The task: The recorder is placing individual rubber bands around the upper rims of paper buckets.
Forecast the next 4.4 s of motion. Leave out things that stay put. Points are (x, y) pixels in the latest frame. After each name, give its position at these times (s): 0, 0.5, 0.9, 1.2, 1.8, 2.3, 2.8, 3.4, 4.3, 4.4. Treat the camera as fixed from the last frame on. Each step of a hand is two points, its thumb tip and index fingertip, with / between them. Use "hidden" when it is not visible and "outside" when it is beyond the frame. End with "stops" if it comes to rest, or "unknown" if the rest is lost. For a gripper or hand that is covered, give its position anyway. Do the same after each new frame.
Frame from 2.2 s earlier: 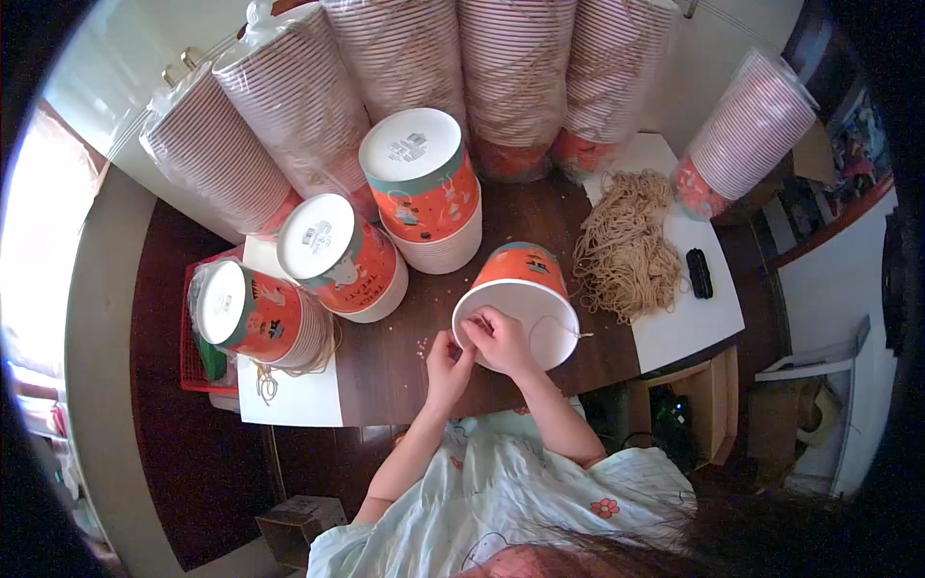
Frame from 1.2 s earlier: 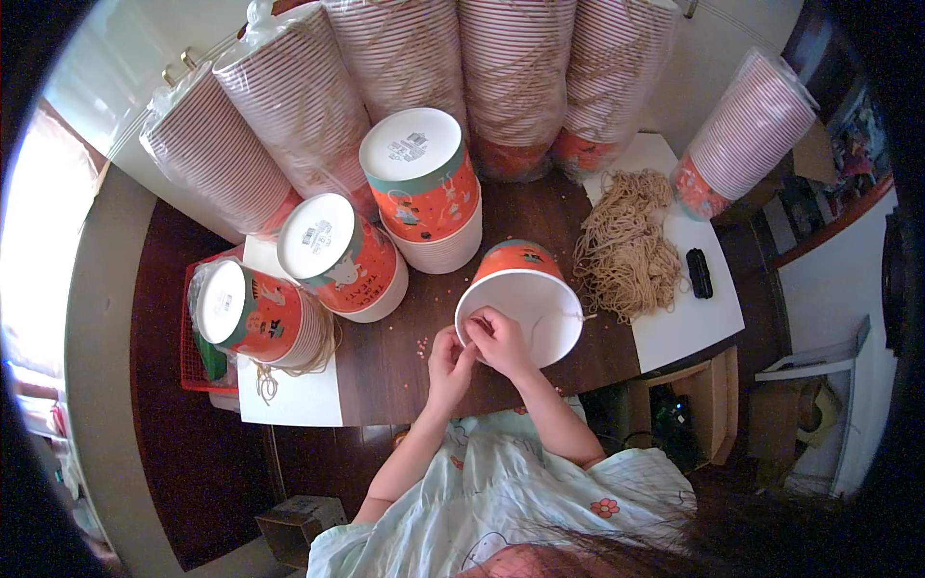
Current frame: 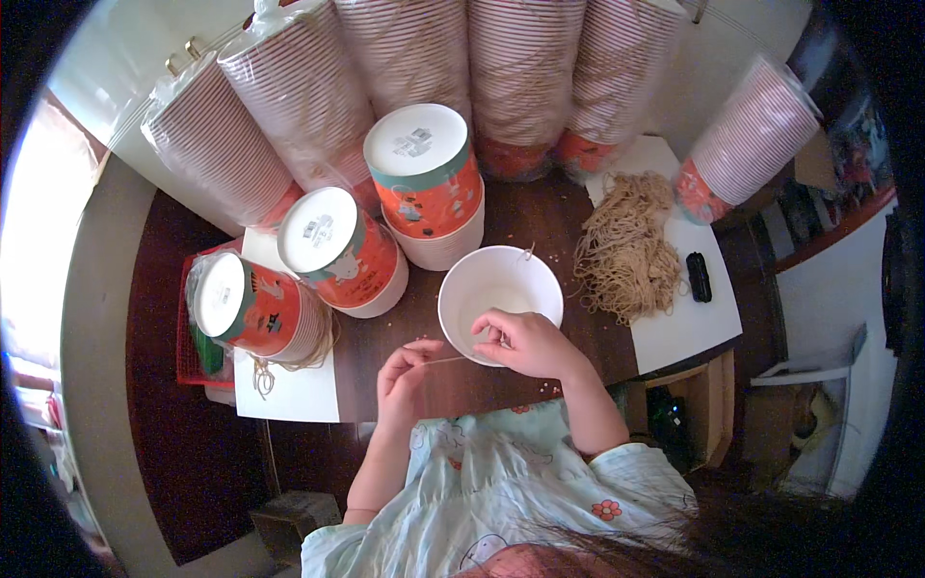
left hand: (421, 367)/(421, 367) (473, 351)/(472, 343) (469, 349)/(471, 348) (457, 341)/(457, 341) (463, 358)/(453, 337) (456, 356)/(431, 306) (449, 360)/(437, 338) (446, 354)/(445, 346) (461, 355)/(461, 353) (460, 355)/(463, 354)
right hand: (482, 348)/(483, 330) (487, 349)/(479, 342) (485, 347)/(477, 336) (489, 344)/(490, 336) (474, 359)/(461, 326) (471, 359)/(460, 348) (475, 355)/(477, 346) (475, 353)/(480, 345) stops

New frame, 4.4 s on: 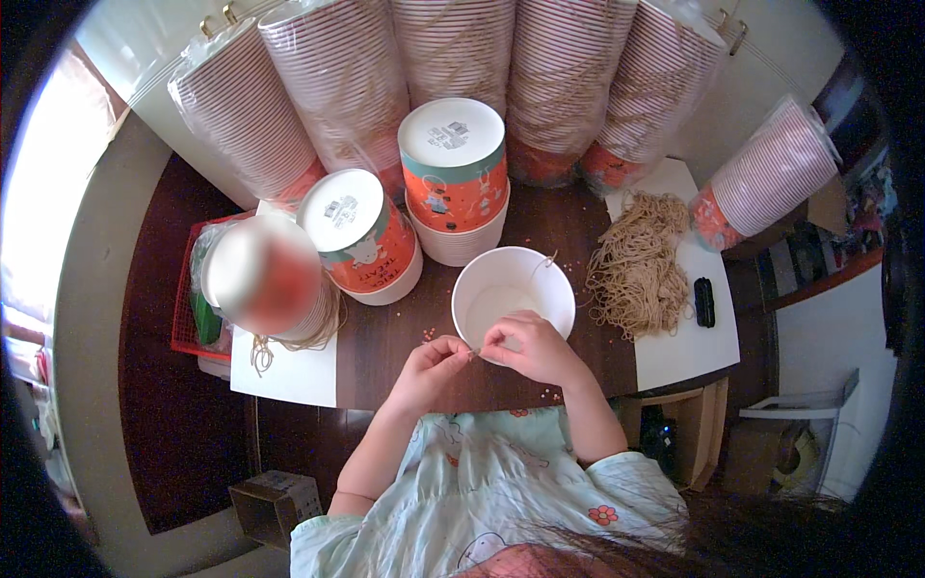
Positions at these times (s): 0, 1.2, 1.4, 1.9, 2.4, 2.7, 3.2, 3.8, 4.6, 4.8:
piece of tan twine: (478, 351) (534, 310) (537, 310) (534, 311) (533, 311) (536, 310) (531, 304) (509, 348) (534, 323) (537, 323)
left hand: (464, 352)/(468, 352) (464, 347)/(463, 346) (453, 343)/(451, 340) (471, 353)/(472, 348) (470, 343)/(473, 344) (468, 347)/(470, 346) (476, 348)/(469, 341) (470, 356)/(465, 347) (463, 357)/(459, 354) (462, 356)/(458, 353)
right hand: (486, 352)/(493, 346) (484, 347)/(489, 342) (487, 345)/(492, 340) (485, 344)/(487, 341) (486, 343)/(488, 340) (492, 343)/(493, 342) (480, 340)/(485, 331) (513, 345)/(530, 325) (540, 312)/(563, 304) (546, 311)/(568, 304)

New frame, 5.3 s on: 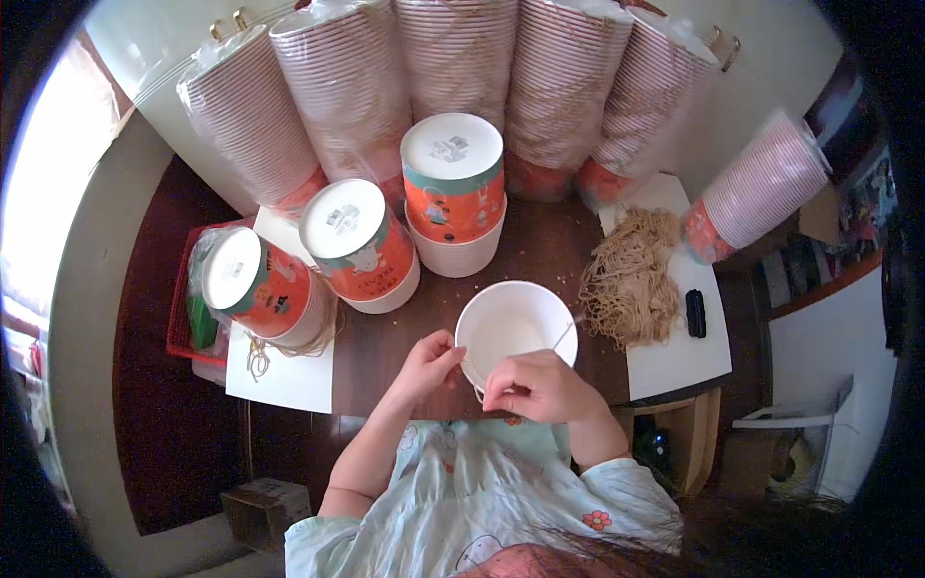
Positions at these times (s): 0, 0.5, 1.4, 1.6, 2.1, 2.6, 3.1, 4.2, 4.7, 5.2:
orange paper bucket: (516, 337) (290, 260) (253, 270) (251, 277) stops
orange paper bucket: (357, 240) (357, 240) (357, 240) (357, 240) (357, 240) (354, 243) (326, 219) (316, 197) (439, 114) (556, 229)
orange paper bucket: hidden hidden hidden hidden hidden hidden hidden (339, 290) (335, 211) (358, 235)
piece of tan twine: (535, 367) (367, 411) (299, 349) (307, 347) (305, 355) hidden hidden hidden hidden hidden
left hand: (463, 346)/(459, 354) (272, 359)/(270, 358) (225, 324)/(208, 306) (227, 302)/(188, 286) (269, 292)/(255, 278) (283, 318)/(261, 299) (342, 307)/(324, 287) (309, 286)/(314, 283) (315, 281)/(318, 278) (328, 300)/(331, 304)
right hand: (490, 405)/(495, 399) (409, 423)/(405, 416) (315, 362)/(301, 352) (326, 364)/(313, 353) (337, 308)/(322, 292) (353, 255)/(359, 241) (343, 231)/(347, 213) (355, 205)/(365, 185) (554, 132)/(561, 115) (618, 236)/(607, 217)

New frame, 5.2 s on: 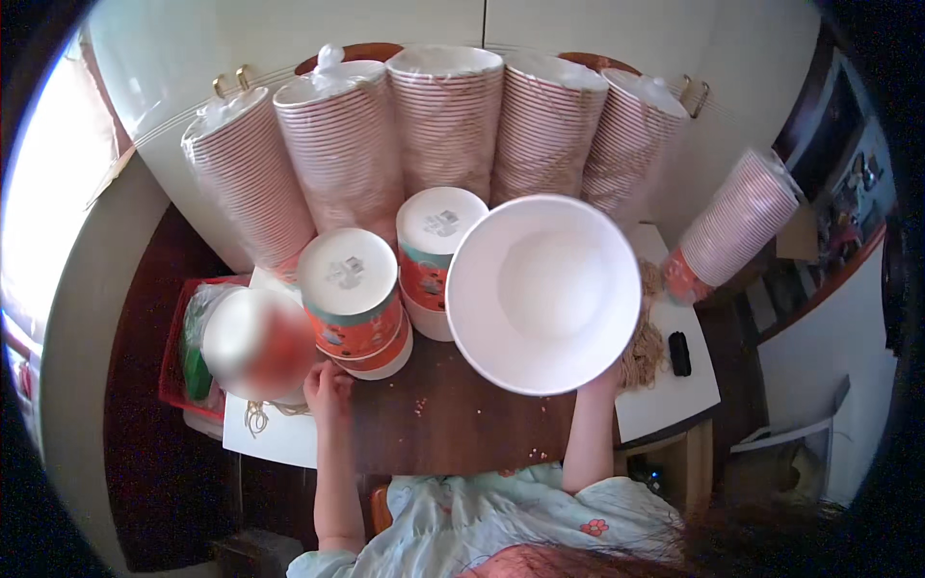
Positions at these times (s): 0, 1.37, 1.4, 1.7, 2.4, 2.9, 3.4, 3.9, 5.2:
orange paper bucket: (543, 295) (469, 455) (469, 457) (471, 461) (473, 462) (474, 462) (473, 423) (502, 406) (505, 402)
piece of tan twine: hidden hidden hidden hidden hidden hidden hidden (573, 349) (547, 381)
left hand: (328, 361)/(331, 364) (456, 415)/(454, 402) (457, 413)/(455, 401) (455, 411)/(449, 398) (457, 407)/(450, 390) (458, 400)/(456, 387) (425, 391)/(425, 385) (451, 397)/(445, 391) (457, 411)/(452, 409)
right hand: (600, 298)/(590, 280) (558, 388)/(545, 387) (536, 388)/(529, 386) (476, 405)/(471, 397) (470, 406)/(473, 401) (475, 397)/(477, 395) (575, 372)/(572, 365) (569, 344)/(571, 341) (470, 410)/(469, 403)

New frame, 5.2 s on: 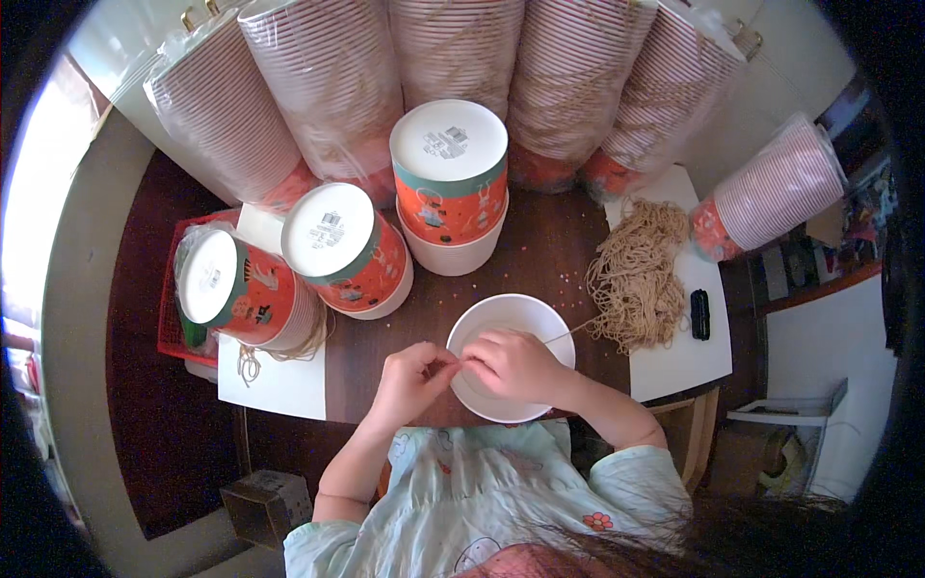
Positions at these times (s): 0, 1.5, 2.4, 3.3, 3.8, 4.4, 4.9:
orange paper bucket: (510, 358) (510, 360) (506, 356) (510, 355) (510, 357) (525, 352) (529, 347)
piece of tan twine: (559, 337) (550, 325) (464, 346) (462, 347) (471, 339) (483, 335) (478, 346)
left hand: (456, 365)/(450, 362) (440, 355)/(445, 342) (380, 351)/(378, 347) (401, 344)/(398, 352) (461, 351)/(464, 339) (477, 355)/(480, 354) (472, 351)/(474, 353)
right hand: (471, 366)/(470, 358) (463, 346)/(466, 343) (499, 355)/(496, 342) (480, 362)/(476, 343) (483, 350)/(477, 338) (501, 327)/(495, 322) (492, 354)/(485, 345)

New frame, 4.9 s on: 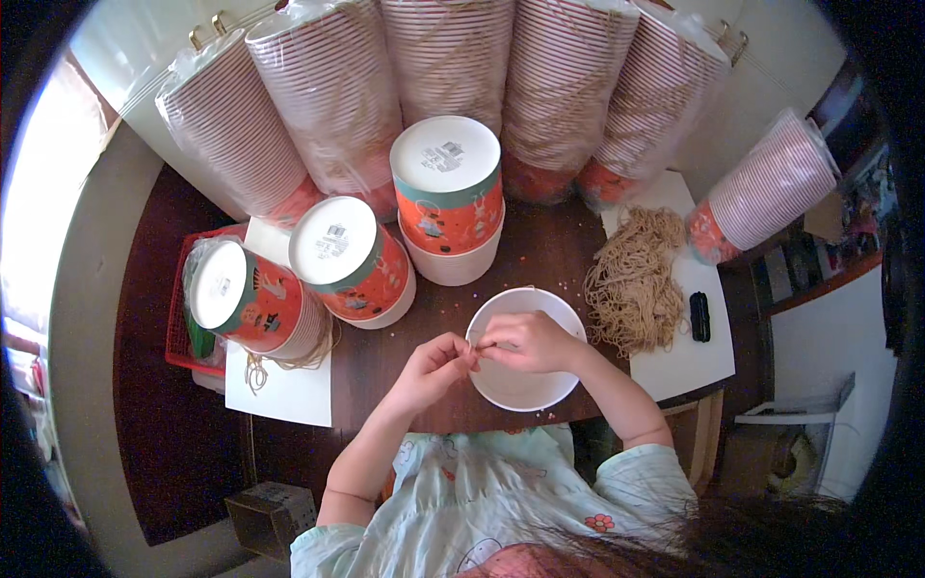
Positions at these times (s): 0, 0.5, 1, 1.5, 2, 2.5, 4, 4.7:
piece of tan twine: (477, 350) (467, 359) (458, 335) (458, 347) (458, 348) (460, 344) (468, 363) (466, 364)
left hand: (471, 355)/(473, 357) (455, 347)/(453, 348) (460, 353)/(451, 346) (448, 367)/(441, 358) (452, 363)/(451, 355) (458, 362)/(457, 354) (455, 365)/(454, 347) (448, 363)/(446, 361)
right hand: (490, 357)/(484, 350) (481, 383)/(487, 381) (470, 362)/(471, 352) (475, 357)/(478, 353) (474, 360)/(477, 356) (475, 358)/(477, 353) (477, 359)/(481, 354) (477, 363)/(479, 361)

